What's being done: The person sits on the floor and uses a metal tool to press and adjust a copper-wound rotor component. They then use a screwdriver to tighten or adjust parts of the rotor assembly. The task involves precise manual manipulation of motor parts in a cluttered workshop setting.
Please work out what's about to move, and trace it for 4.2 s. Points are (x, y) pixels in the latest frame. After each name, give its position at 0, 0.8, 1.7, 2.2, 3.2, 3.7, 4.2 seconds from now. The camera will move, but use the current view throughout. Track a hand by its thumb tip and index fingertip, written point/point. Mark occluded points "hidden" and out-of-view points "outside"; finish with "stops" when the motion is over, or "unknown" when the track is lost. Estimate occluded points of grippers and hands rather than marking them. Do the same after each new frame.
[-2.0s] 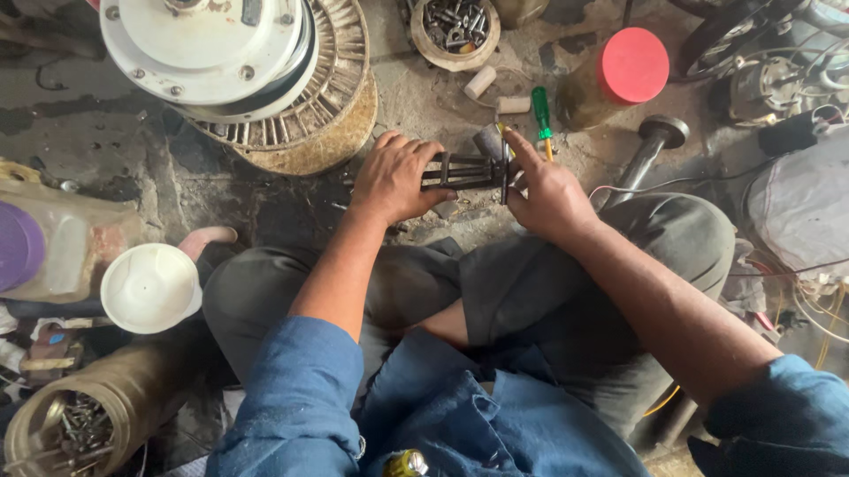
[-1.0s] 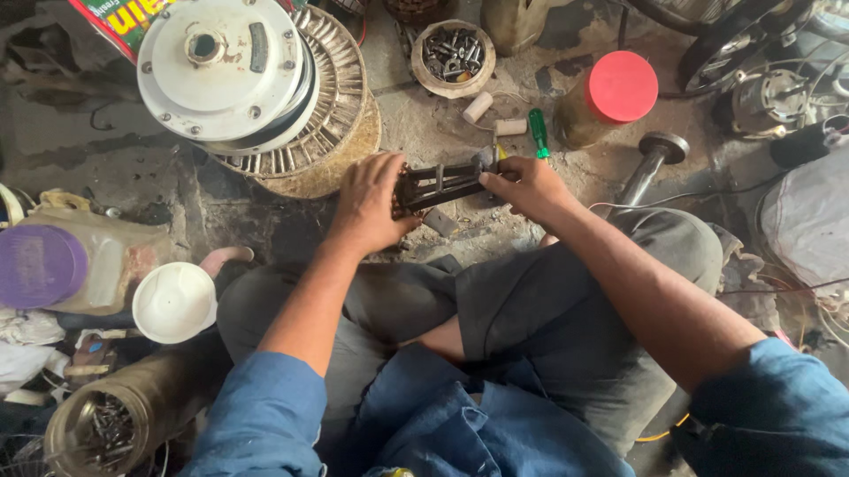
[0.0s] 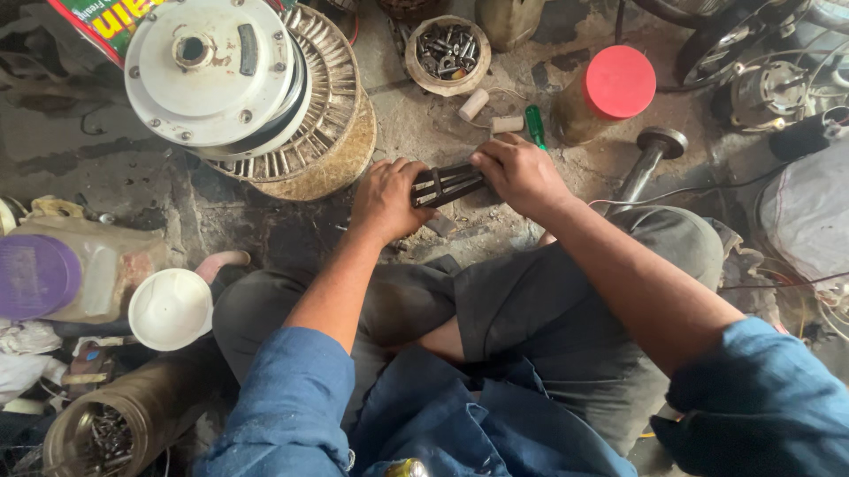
metal bearing puller with T-handle: (451, 183) (464, 185) (449, 165) (457, 165) (457, 166) (457, 166) (457, 158)
left hand: (437, 219)/(422, 169) (458, 205)/(451, 177) (465, 179)/(442, 155) (457, 177)/(444, 158) (458, 176)/(445, 159) (459, 178)/(448, 153) (459, 169)/(445, 150)
right hand: (476, 159)/(480, 157) (488, 142)/(483, 117) (438, 140)/(438, 118) (464, 147)/(468, 138) (498, 198)/(468, 149) (494, 197)/(464, 153) (465, 124)/(461, 122)

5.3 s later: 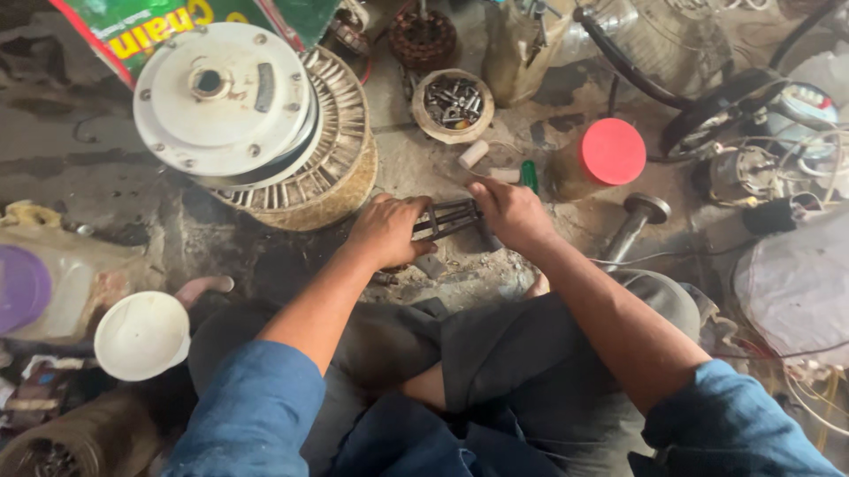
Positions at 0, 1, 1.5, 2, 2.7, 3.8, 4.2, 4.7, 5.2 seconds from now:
left hand: (433, 251)/(428, 205) (425, 245)/(419, 198) (425, 242)/(416, 196) (407, 229)/(416, 194) (414, 239)/(414, 201) (410, 235)/(418, 199) (419, 242)/(417, 205) stops
right hand: (475, 188)/(477, 183) (494, 226)/(458, 193) (472, 222)/(463, 173) (463, 195)/(458, 196) (512, 164)/(517, 171) (487, 167)/(497, 189) (485, 192)/(474, 185) (490, 191)/(489, 160) (491, 196)/(494, 212)

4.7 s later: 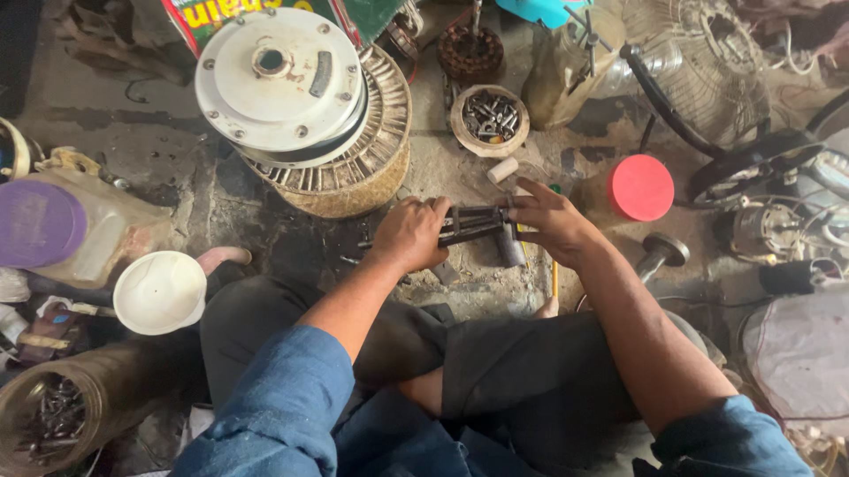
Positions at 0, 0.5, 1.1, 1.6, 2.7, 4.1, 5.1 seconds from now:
metal bearing puller with T-handle: (474, 223) (474, 226) (475, 208) (486, 258) (516, 226) (512, 218) (500, 221)
copper-wound rotor with yellow rim: hidden hidden (413, 252) (398, 211) (398, 211) (436, 242) (468, 240)
left hand: (439, 249)/(441, 210) (440, 250)/(440, 214) (444, 233)/(443, 190) (409, 255)/(407, 232) (140, 134)/(130, 124) (459, 225)/(459, 229) (469, 241)/(461, 236)
right hand: (514, 210)/(517, 180) (515, 215)/(515, 232) (541, 186)/(541, 182) (506, 198)/(490, 213) (526, 194)/(523, 200) (557, 195)/(550, 195) (531, 201)/(526, 204)

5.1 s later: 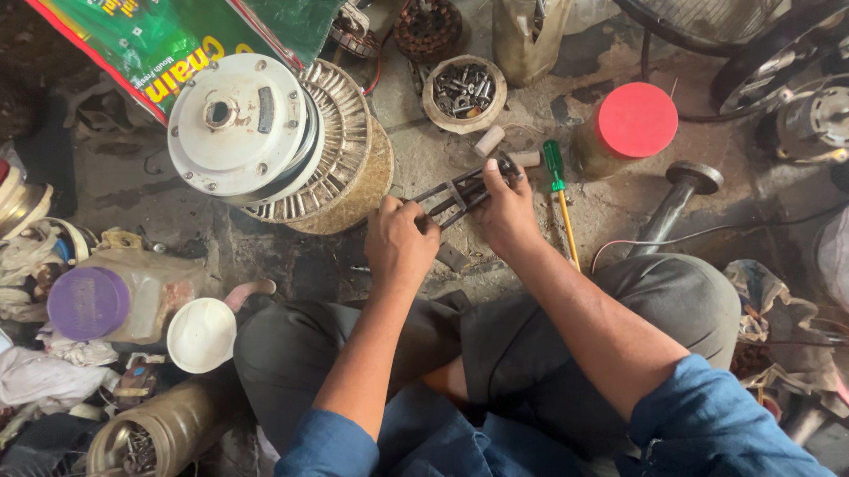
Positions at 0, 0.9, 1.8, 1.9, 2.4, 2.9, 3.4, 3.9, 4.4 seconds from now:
metal bearing puller with T-handle: (463, 193) (457, 203) (452, 205) (452, 206) (452, 206) (450, 199) (449, 199) (456, 202) (450, 206)
left hand: (432, 223)/(423, 219) (425, 225)/(422, 218) (420, 231)/(414, 221) (418, 235)/(412, 223) (421, 233)/(414, 226) (422, 216)/(414, 208) (413, 209)/(406, 200) (409, 223)/(402, 215) (404, 235)/(399, 232)
right hand: (493, 163)/(492, 166) (480, 174)/(485, 178) (459, 196)/(473, 184) (460, 198)/(474, 187) (459, 198)/(470, 191) (461, 191)/(465, 184) (454, 195)/(462, 186) (465, 197)/(478, 179) (464, 199)/(474, 184)

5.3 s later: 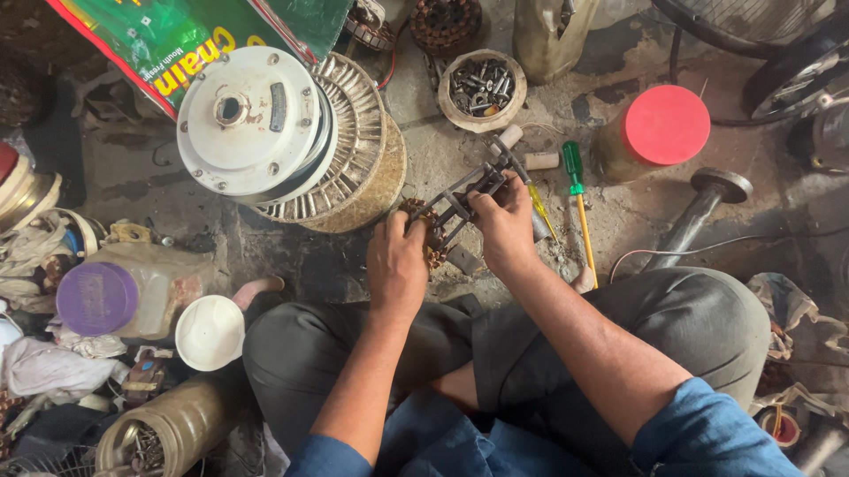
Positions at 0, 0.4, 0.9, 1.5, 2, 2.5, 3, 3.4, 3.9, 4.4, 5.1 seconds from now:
left hand: (415, 239)/(419, 220) (412, 232)/(405, 220) (415, 247)/(418, 235) (421, 233)/(423, 220) (422, 227)/(425, 214) (427, 223)/(426, 212) (428, 228)/(422, 215) (428, 229)/(422, 217) (429, 229)/(423, 217) (424, 225)/(420, 216) (434, 233)/(430, 225)
right hand: (474, 193)/(489, 173) (473, 197)/(485, 174) (464, 201)/(479, 176) (466, 199)/(478, 177) (477, 204)/(488, 189) (477, 201)/(488, 187) (472, 204)/(481, 193) stops

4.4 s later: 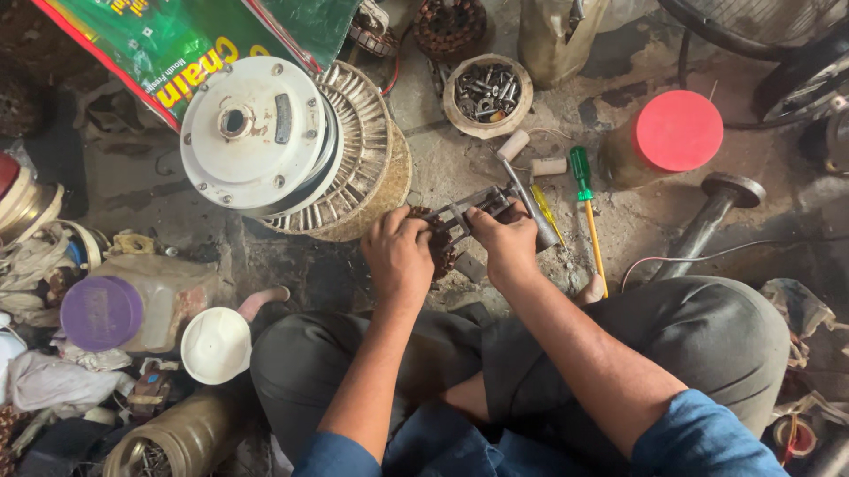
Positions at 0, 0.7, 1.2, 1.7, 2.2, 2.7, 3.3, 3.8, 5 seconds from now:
left hand: (427, 235)/(423, 226) (439, 244)/(434, 236) (411, 235)/(405, 230) (426, 249)/(420, 242) (429, 239)/(426, 223) (430, 243)/(428, 231) (428, 238)/(424, 224) (441, 242)/(435, 235) (450, 262)/(431, 216)

